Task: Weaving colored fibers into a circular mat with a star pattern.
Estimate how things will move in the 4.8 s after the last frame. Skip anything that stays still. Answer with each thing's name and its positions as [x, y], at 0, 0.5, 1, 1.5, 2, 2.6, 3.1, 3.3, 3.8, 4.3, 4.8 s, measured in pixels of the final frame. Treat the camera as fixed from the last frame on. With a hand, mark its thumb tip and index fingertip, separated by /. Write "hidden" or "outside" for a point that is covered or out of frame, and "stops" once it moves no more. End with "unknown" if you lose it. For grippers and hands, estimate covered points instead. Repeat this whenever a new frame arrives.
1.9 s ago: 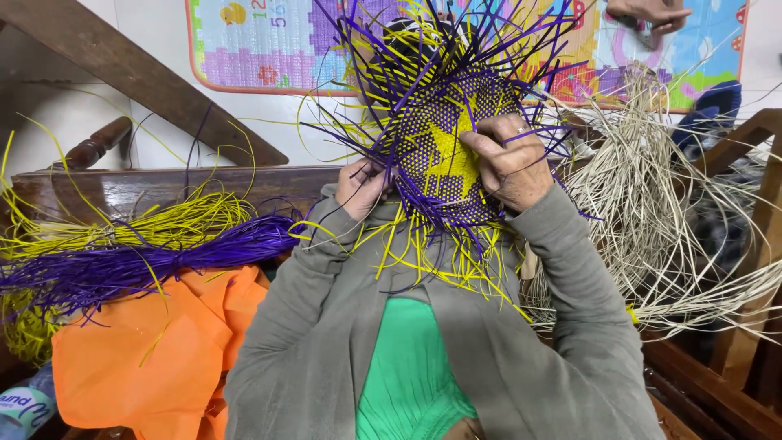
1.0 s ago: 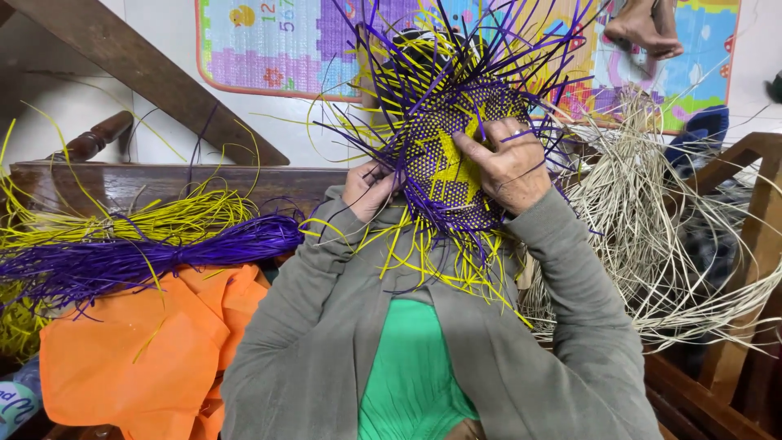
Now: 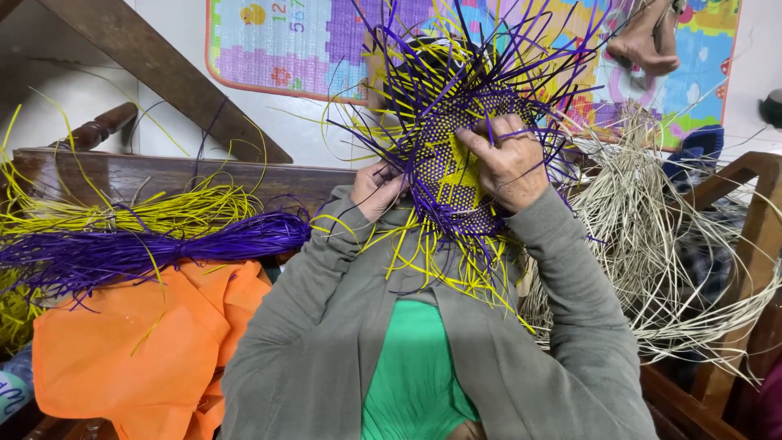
purple and yellow woven star mat: [468, 158] [465, 158] [463, 157] [465, 159] [472, 155] [480, 158] [496, 152] [502, 155] [498, 150] [491, 150] [491, 147]
left hand: [415, 174]/[408, 177] [410, 175]/[404, 178] [413, 173]/[408, 176] [412, 175]/[406, 177] [411, 174]/[410, 176] [417, 169]/[414, 179] [434, 168]/[425, 178] [433, 170]/[435, 171] [420, 176]/[430, 172] [423, 171]/[425, 180] [427, 173]/[431, 173]
right hand: [480, 140]/[459, 131] [477, 137]/[452, 127] [475, 135]/[453, 126] [458, 134]/[435, 124] [437, 172]/[455, 126] [455, 170]/[468, 129] [495, 164]/[496, 162] [506, 154]/[502, 152] [486, 166]/[485, 158] [447, 178]/[439, 162] [433, 164]/[439, 159]

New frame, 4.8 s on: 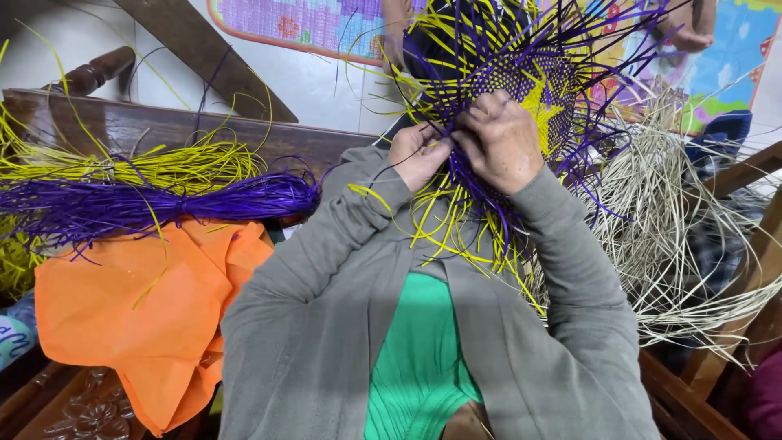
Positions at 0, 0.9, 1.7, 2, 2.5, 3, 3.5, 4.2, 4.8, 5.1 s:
purple and yellow woven star mat: [519, 119] [523, 122] [525, 118] [526, 121] [529, 120] [539, 124] [543, 126] [529, 135] stops
left hand: [447, 143]/[451, 143] [451, 141]/[446, 143] [452, 129]/[449, 128] [461, 128]/[456, 125] [456, 131]/[450, 128] [470, 136]/[461, 128] [467, 134]/[464, 124] [455, 131]/[453, 127] [466, 140]/[459, 141] [461, 140]/[455, 141]
right hand: [455, 133]/[463, 128] [453, 113]/[458, 121] [464, 137]/[474, 136] [473, 160]/[471, 161] [471, 143]/[471, 134] [472, 130]/[478, 120] [471, 133]/[476, 123] [430, 201]/[423, 194] [419, 208]/[412, 199] [510, 164]/[481, 160]

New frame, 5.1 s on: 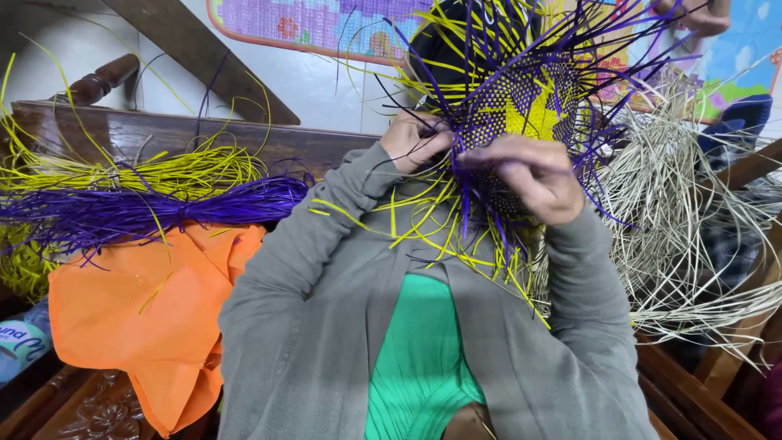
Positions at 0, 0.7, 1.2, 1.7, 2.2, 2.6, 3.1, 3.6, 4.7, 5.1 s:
left hand: [456, 138]/[450, 139] [458, 134]/[456, 138] [454, 136]/[456, 133] [456, 133]/[460, 135] [460, 132]/[455, 133] [458, 130]/[458, 124] [462, 129]/[461, 127] [457, 130]/[457, 126] stops
right hand: [500, 164]/[471, 160] [465, 129]/[471, 126] [457, 135]/[464, 126] [467, 150]/[468, 144] [455, 119]/[455, 119] [468, 126]/[470, 124] [466, 146]/[481, 145] [676, 246]/[578, 264] [467, 132]/[473, 128] [448, 173]/[439, 169]

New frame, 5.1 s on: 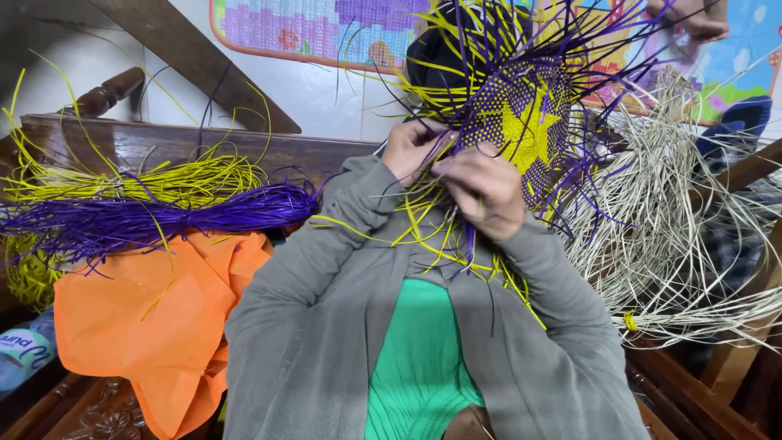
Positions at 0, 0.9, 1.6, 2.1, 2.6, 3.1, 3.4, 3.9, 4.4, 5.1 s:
purple and yellow woven star mat: [520, 133] [512, 135] [508, 131] [514, 131] [515, 129] [518, 129] [515, 131] [512, 132] [533, 127] [555, 72]
left hand: [454, 134]/[450, 132] [451, 138]/[448, 138] [445, 137]/[445, 134] [445, 131]/[450, 130] [450, 133]/[443, 135] [450, 130]/[450, 122] [447, 128]/[446, 124] [452, 129]/[443, 125] [472, 133]/[464, 126] [486, 95]/[478, 87]
right hand: [443, 179]/[435, 175] [478, 150]/[469, 137] [447, 127]/[452, 119] [463, 142]/[460, 145] [451, 121]/[452, 120] [461, 125]/[460, 121] [458, 140]/[461, 134] [490, 137]/[464, 136] [479, 120]/[484, 119] [505, 80]/[511, 78]

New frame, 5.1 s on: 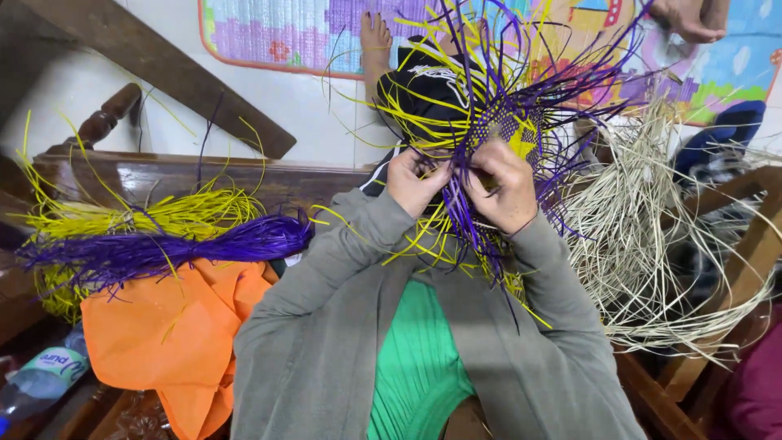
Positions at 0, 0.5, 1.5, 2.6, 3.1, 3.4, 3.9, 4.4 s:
purple and yellow woven star mat: [511, 154] [494, 148] [484, 156] [477, 149] [480, 152] [485, 144] [492, 149] [487, 150]
left hand: [453, 163]/[446, 154] [441, 160]/[436, 156] [436, 166]/[439, 153] [423, 164]/[419, 164] [429, 164]/[432, 164] [430, 159]/[426, 158] stops
right hand: [463, 167]/[468, 164] [453, 161]/[455, 155] [387, 214]/[377, 204] [423, 156]/[425, 153] [442, 166]/[438, 167] [424, 144]/[426, 147] [439, 160]/[445, 160] [437, 173]/[437, 168]

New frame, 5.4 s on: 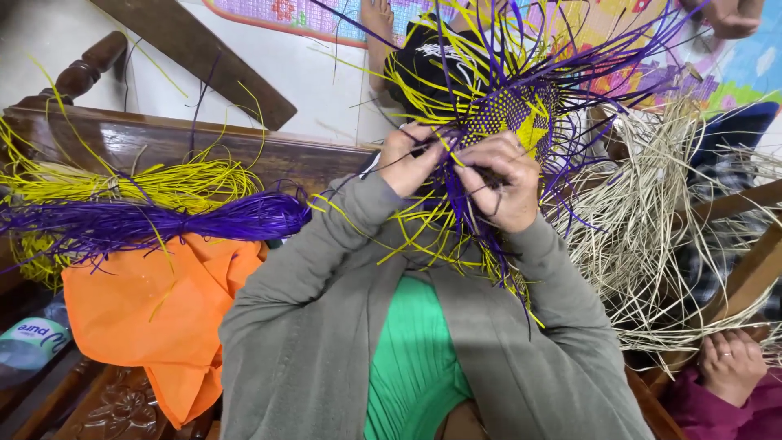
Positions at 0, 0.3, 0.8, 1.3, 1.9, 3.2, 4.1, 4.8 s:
left hand: [453, 141]/[455, 126] [461, 140]/[453, 137] [436, 134]/[439, 133] [313, 150]/[313, 144] [442, 143]/[439, 135] [455, 143]/[458, 138] [447, 144]/[451, 141] [455, 143]/[457, 128]
right hand: [455, 167]/[457, 162] [435, 202]/[438, 200] [470, 164]/[471, 141] [476, 172]/[467, 145] [455, 158]/[462, 143] [458, 149]/[464, 140] [462, 164]/[459, 162] [466, 139]/[464, 131]

